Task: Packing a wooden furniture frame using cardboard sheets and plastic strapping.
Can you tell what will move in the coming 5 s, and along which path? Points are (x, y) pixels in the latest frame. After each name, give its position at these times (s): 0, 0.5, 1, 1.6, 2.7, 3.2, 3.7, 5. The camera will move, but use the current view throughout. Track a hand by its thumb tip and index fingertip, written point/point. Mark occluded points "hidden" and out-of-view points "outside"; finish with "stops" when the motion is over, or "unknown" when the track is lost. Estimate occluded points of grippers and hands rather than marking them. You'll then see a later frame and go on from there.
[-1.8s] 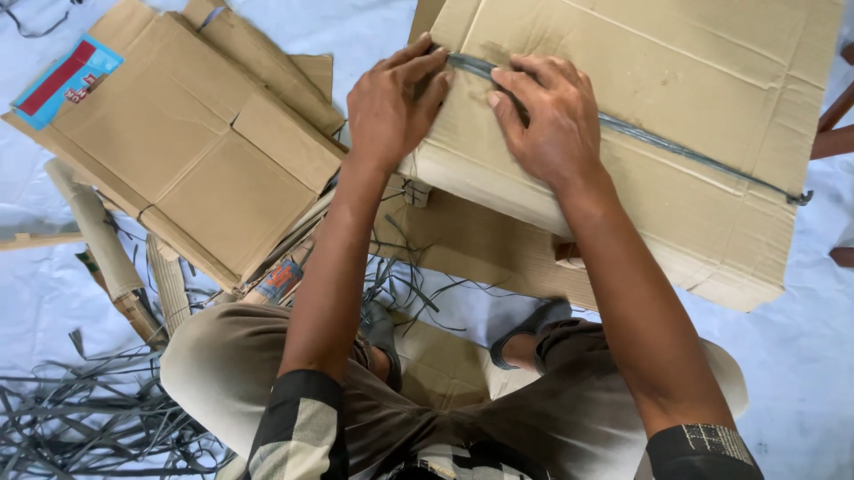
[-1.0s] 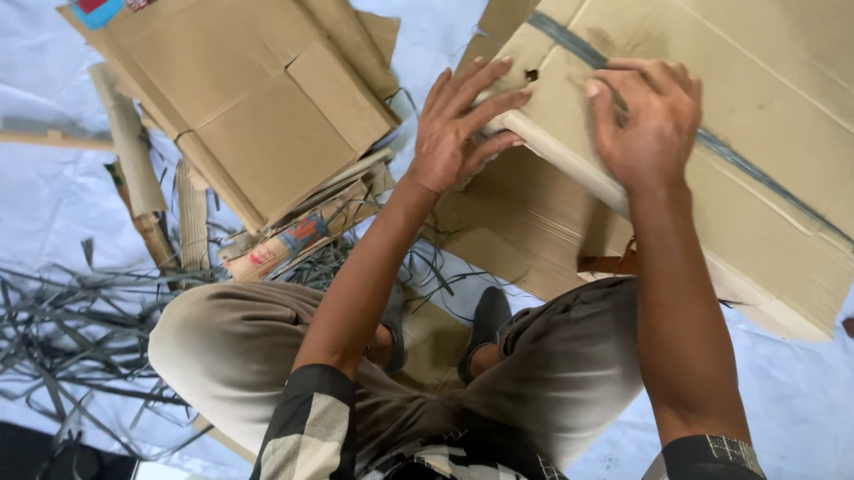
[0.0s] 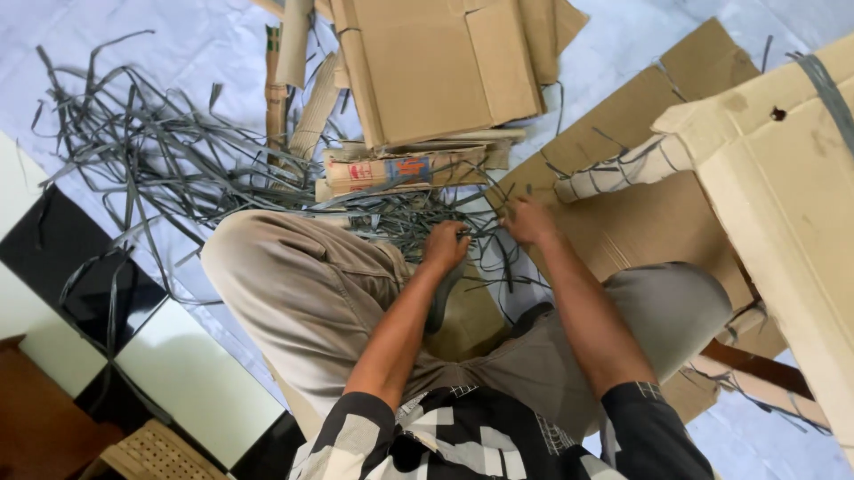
grey plastic strap: hidden (476, 228) (461, 189) (505, 198) (560, 261) (599, 233) (611, 284) (657, 278)
left hand: (467, 239)/(467, 230) (455, 238)/(458, 230) (463, 213)/(454, 173) (485, 176)/(489, 180) (659, 124)/(666, 111) (677, 105)/(689, 104) (652, 93)/(672, 99) (673, 445)/(667, 459)
right hand: (504, 219)/(508, 208) (491, 215)/(490, 203) (466, 184)/(467, 173) (521, 204)/(517, 213) (676, 222)/(674, 226) (683, 179)/(682, 182) (699, 247)/(690, 240) (757, 391)/(740, 388)

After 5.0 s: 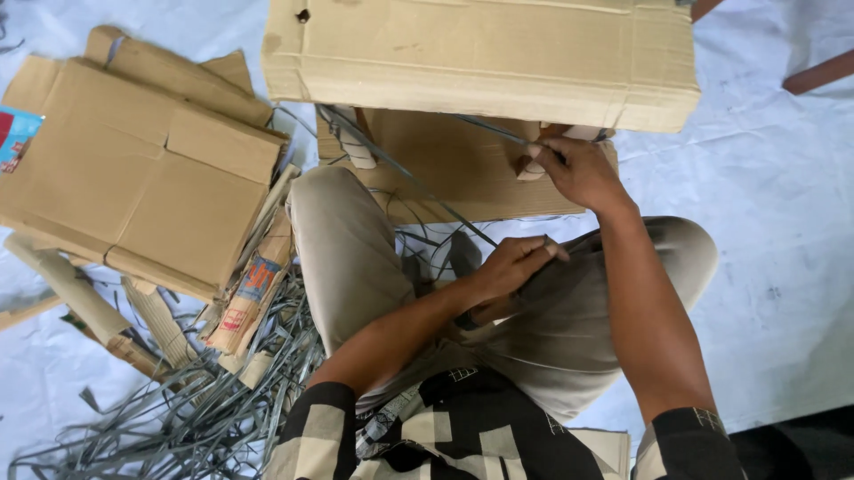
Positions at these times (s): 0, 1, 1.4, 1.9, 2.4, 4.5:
grey plastic strap: (407, 176) (485, 152) (451, 138) (424, 176) (434, 158) outside
left hand: (550, 246)/(563, 257) (512, 159)/(508, 170) (481, 126)/(487, 123) (459, 114)/(455, 108) (471, 115)/(469, 105) outside
right hand: (539, 154)/(539, 161) (544, 167)/(544, 161) (558, 158)/(555, 158) (613, 137)/(629, 142) (651, 91)/(640, 102) (683, 2)/outside

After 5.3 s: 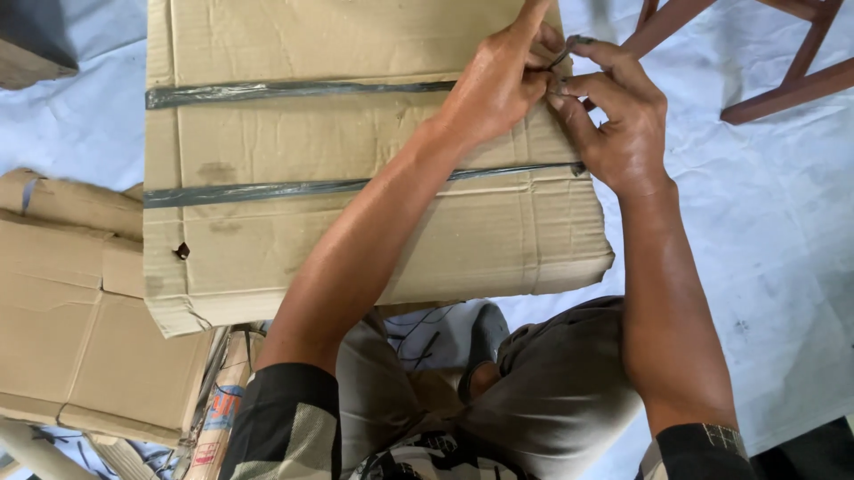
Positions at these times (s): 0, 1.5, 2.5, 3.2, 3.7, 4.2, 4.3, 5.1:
left hand: (538, 87)/outside (537, 80)/(541, 85) (548, 85)/(585, 56) (550, 87)/(540, 87) (551, 92)/(549, 97) (546, 110)/(559, 62) (540, 101)/(551, 81) (548, 80)/(540, 80)
right hand: (552, 99)/(558, 90) (559, 76)/(563, 69) (569, 74)/(571, 90) (567, 57)/(574, 74) (576, 65)/(581, 57) (563, 68)/(570, 54) (564, 65)/(570, 52) (592, 57)/(590, 89)

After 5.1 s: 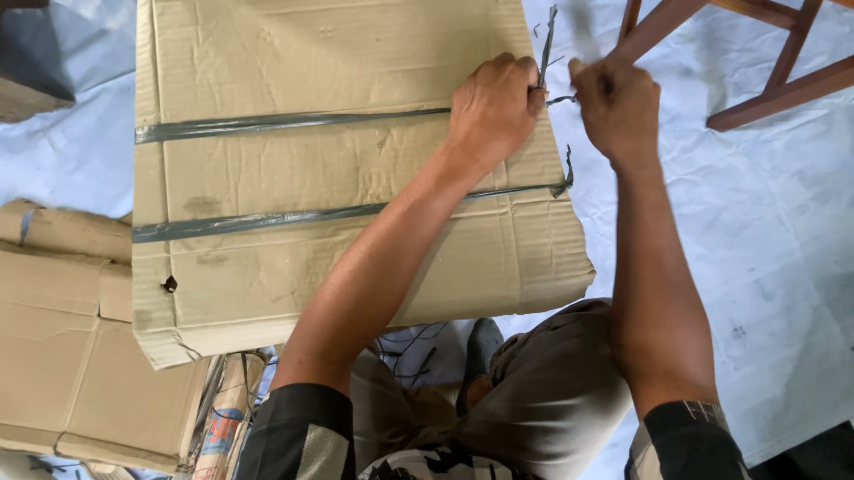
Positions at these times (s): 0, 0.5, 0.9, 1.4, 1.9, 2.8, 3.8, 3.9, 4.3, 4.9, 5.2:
left hand: (535, 90)/(527, 90) (533, 89)/(534, 76) (541, 94)/(543, 96) (538, 98)/(544, 93) (533, 93)/(538, 90) (539, 96)/(536, 99) (535, 88)/(532, 86) (536, 89)/(533, 86) (562, 85)/(537, 106) (555, 94)/(554, 100) (551, 95)/(552, 101)
right hand: (577, 67)/(577, 98) (561, 96)/(564, 95) (565, 106)/(553, 99) (563, 85)/(571, 80) (559, 99)/(559, 97) (572, 94)/(561, 95) (567, 117)/(565, 126) (563, 124)/(560, 134) (574, 123)/(566, 109) (546, 110)/(540, 103) (538, 115)/(530, 104)

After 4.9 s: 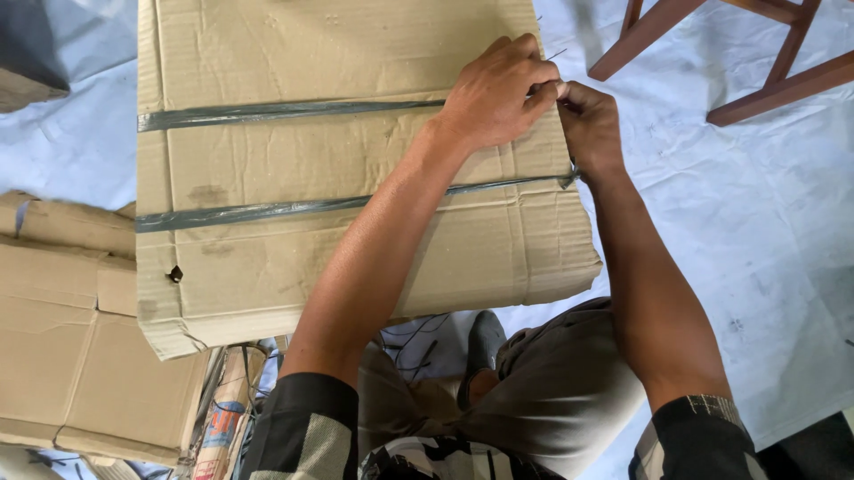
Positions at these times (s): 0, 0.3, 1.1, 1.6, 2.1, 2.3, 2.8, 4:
grey plastic strap: (334, 107) (331, 109) (336, 111) (336, 111) (334, 113) (334, 111) (342, 138) (333, 148)
left hand: (552, 88)/(552, 94) (548, 90)/(549, 96) (559, 86)/(552, 82) (553, 82)/(549, 89) (541, 94)/(554, 86) (547, 82)/(555, 79) (559, 117)/(561, 95) (316, 316)/(316, 297)
right hand: (544, 105)/(537, 98) (536, 110)/(527, 99) (536, 136)/(528, 123) (555, 150)/(538, 124) (560, 155)/(540, 130) (576, 139)/(559, 106) (589, 107)/(581, 92) (332, 276)/(320, 269)

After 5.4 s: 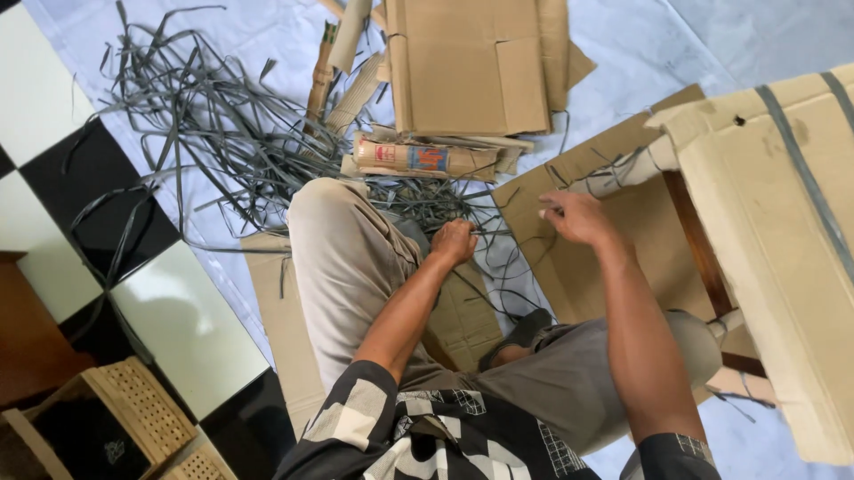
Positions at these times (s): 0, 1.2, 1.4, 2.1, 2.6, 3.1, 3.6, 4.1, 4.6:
grey plastic strap: hidden hidden hidden (389, 184) (460, 196) (521, 233) (573, 215) (647, 232) (725, 319)
left hand: (474, 237)/(473, 232) (368, 182)/(357, 180) (364, 178)/(358, 177) (380, 176)/(372, 178) (462, 203)/(460, 197) (517, 211)/(518, 211) (569, 196)/(568, 205) (619, 130)/(615, 140) (727, 46)/(716, 62)
right hand: (548, 215)/(540, 203) (448, 272)/(444, 268) (457, 273)/(453, 268) (466, 255)/(461, 249) (494, 192)/(485, 189) (546, 195)/(536, 195) (578, 230)/(573, 231) (664, 304)/(669, 305) (714, 411)/(720, 405)

